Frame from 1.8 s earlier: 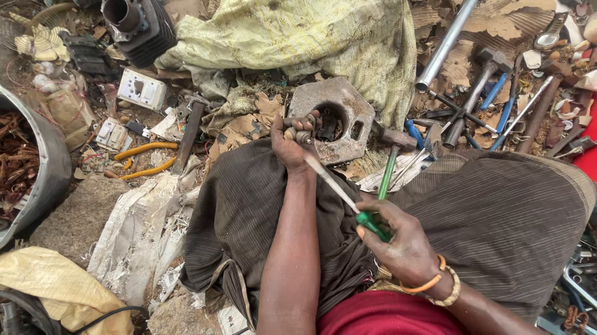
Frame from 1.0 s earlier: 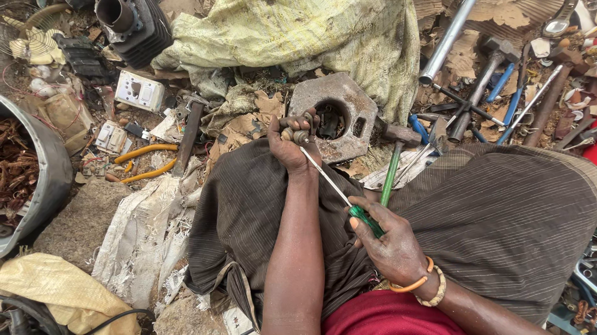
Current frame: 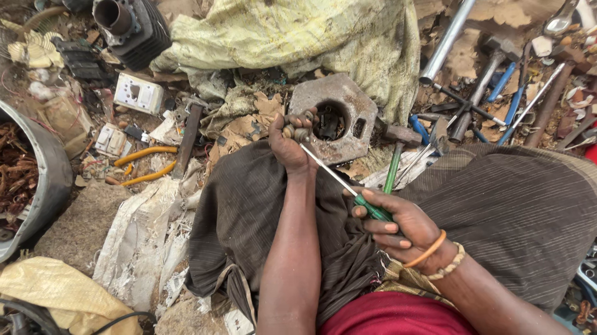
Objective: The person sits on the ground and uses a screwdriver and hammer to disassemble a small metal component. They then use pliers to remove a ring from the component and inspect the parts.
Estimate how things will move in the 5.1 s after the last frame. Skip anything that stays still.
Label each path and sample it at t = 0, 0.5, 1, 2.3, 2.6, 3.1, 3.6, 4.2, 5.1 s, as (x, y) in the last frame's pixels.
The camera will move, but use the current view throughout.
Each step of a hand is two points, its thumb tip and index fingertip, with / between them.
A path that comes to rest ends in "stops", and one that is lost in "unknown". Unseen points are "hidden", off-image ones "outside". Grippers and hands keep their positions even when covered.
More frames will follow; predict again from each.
green-handled screwdriver: (353, 193) (364, 184) (372, 195) (279, 96) (285, 92) (284, 94) (275, 81) (296, 110) (331, 145)
small brass valve component: (297, 132) (294, 130) (303, 129) (319, 125) (319, 125) (321, 127) (322, 124) (324, 126) (326, 112)
left hand: (274, 118)/(295, 124) (273, 117)/(294, 120) (279, 120)/(299, 120) (302, 110)/(319, 115) (299, 112)/(318, 114) (301, 111)/(323, 115) (308, 109)/(325, 115) (313, 109)/(325, 118) (322, 104)/(334, 103)
right hand: (369, 192)/(354, 193) (368, 192)/(364, 177) (382, 182)/(374, 173) (322, 101)/(325, 80) (319, 106)/(321, 86) (318, 101)/(321, 83) (332, 89)/(333, 80) (328, 117)/(331, 114) (366, 126)/(379, 115)

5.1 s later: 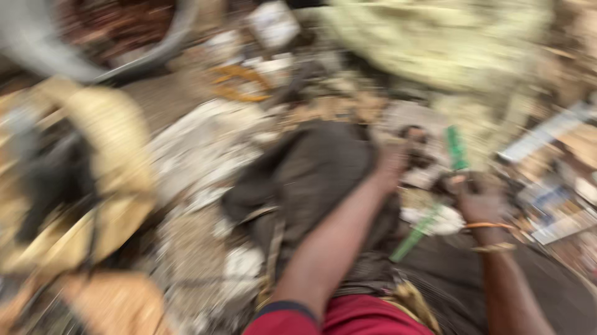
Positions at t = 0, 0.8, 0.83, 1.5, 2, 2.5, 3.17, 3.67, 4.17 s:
green-handled screwdriver: (460, 167) (501, 178) stops
small brass valve component: (410, 144) (418, 159) (419, 157) (428, 167) (426, 169) (408, 152) (392, 136) (383, 142) (382, 136)
small round metal cap: hidden (472, 180) (475, 180) (458, 176) (452, 175) (477, 169) hidden hidden hidden
left hand: (414, 136)/(419, 141) (423, 137)/(423, 149) (421, 136)/(423, 149) (454, 184)/(450, 166) (455, 187)/(450, 168) (439, 155)/(430, 133) (415, 128)/(407, 127) (408, 127)/(400, 125) (401, 123)/(393, 125)
right hand: (450, 173)/(460, 171) (479, 189)/(470, 166) (482, 189)/(472, 166) (454, 187)/(464, 172) (457, 185)/(467, 172) (472, 167)/(471, 159) (430, 168)/(439, 161) (442, 169)/(447, 159) (433, 204)/(433, 190)

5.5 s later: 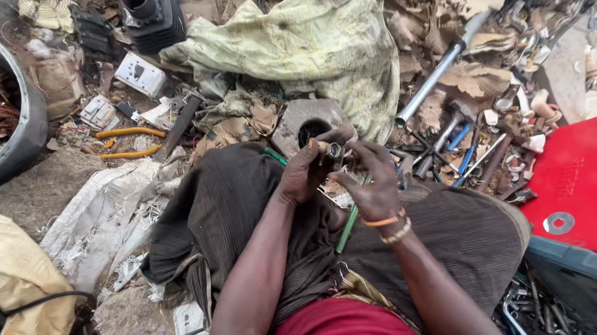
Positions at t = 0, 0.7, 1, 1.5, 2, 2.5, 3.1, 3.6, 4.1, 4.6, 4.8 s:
green-handled screwdriver: (285, 163) (285, 163) (285, 163) (285, 163) (285, 163) (285, 163) (391, 147) (428, 104) stops
small brass valve component: (328, 149) (344, 148) (327, 132) (292, 127) (307, 124) (304, 129) (314, 131) (319, 126) (322, 128) (319, 138) (333, 135)
blue T-handle wrench: (479, 161) (479, 161) (479, 161) (479, 161) (479, 161) (479, 161) (479, 161) (479, 161) (536, 159) (583, 137) (574, 129)
left hand: (310, 139)/(339, 133) (348, 171)/(345, 135) (320, 138)/(323, 128) (280, 121)/(296, 120) (294, 112)/(308, 121) (295, 119)/(302, 120) (306, 122)/(315, 123) (311, 119)/(317, 123) (313, 119)/(317, 120) (314, 132)/(311, 127) (327, 129)/(330, 128)
right hand: (335, 179)/(352, 149) (350, 156)/(354, 137) (394, 133)/(394, 128) (468, 138)/(470, 138) (461, 133)/(472, 140) (433, 135)/(447, 127) (409, 164)/(405, 170) (430, 183)/(444, 181) (546, 180)/(546, 177) (586, 166)/(575, 165) (553, 156)/(539, 158)

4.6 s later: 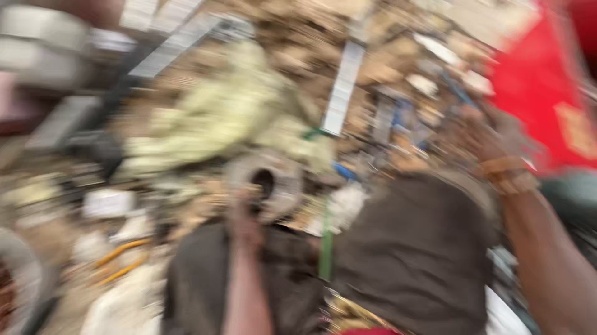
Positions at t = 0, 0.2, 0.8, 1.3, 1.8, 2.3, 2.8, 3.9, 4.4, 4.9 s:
small brass valve component: (250, 195) (254, 190) (235, 189) (208, 192) (197, 191) (241, 195) hidden (241, 216) (246, 197) (267, 196)
blue-handled pliers: hidden hidden hidden hidden hidden hidden (419, 100) (427, 117) (311, 179) (299, 209)
blue T-handle wrench: (452, 88) (443, 85) (420, 94) (404, 100) stops
left hand: (239, 195)/(241, 188) (243, 189)/(250, 184) (233, 199)/(234, 188) (190, 188)/(207, 189) (181, 183)/(198, 186) (240, 191)/(245, 187) (333, 213)/(339, 211) (233, 210)/(243, 212) (245, 203)/(244, 192) (272, 205)/(254, 188)
right hand: (466, 113)/(464, 114) (432, 119)/(429, 123) (409, 166)/(405, 161) (387, 211)/(383, 202) (355, 189)/(354, 186) (411, 141)/(415, 125) (429, 109)/(414, 79) (410, 134)/(429, 125) (298, 175)/(301, 166) (291, 216)/(291, 192)

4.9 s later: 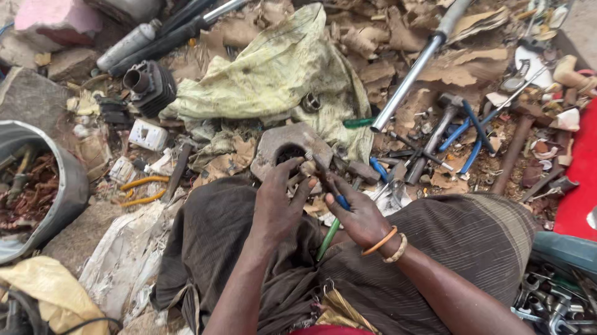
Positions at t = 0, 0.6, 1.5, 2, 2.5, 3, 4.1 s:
small brass valve component: (309, 169) (317, 172) (319, 187) (326, 172) (328, 167) (325, 161) (317, 173)
blue-handled pliers: (336, 193) (342, 187) (347, 198) (359, 187) (361, 182) (353, 176) (349, 175)
left hand: (312, 181)/(299, 157) (335, 191)/(304, 163) (326, 212)/(322, 188) (315, 170)/(312, 152) (312, 153)/(318, 163) (295, 169)/(285, 153) (303, 166)/(310, 167)
right hand: (326, 198)/(332, 172) (336, 195)/(343, 186) (334, 201)/(343, 189) (337, 189)/(346, 180) (337, 187)/(347, 169) (331, 187)/(339, 174) (324, 184)/(339, 159)

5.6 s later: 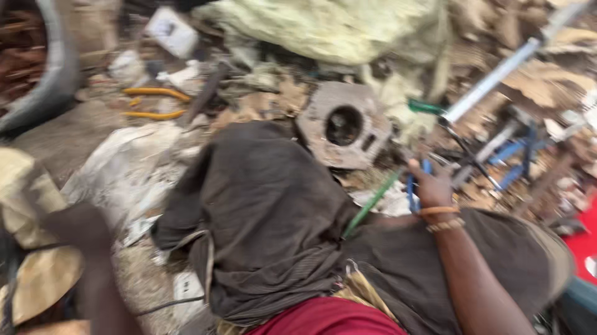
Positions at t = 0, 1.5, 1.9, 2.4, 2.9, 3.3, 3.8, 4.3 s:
pale yellow woven sack: (340, 30) (340, 30) (340, 30) (340, 30) (340, 30) (340, 30) (376, 4) (382, 5)
right hand: (413, 167)/(416, 161) (337, 148)/(341, 130) outside (301, 133)/(302, 123) (418, 225)/(418, 214) (396, 201)/(393, 192) (391, 192)/(391, 186) (399, 192)/(399, 185)

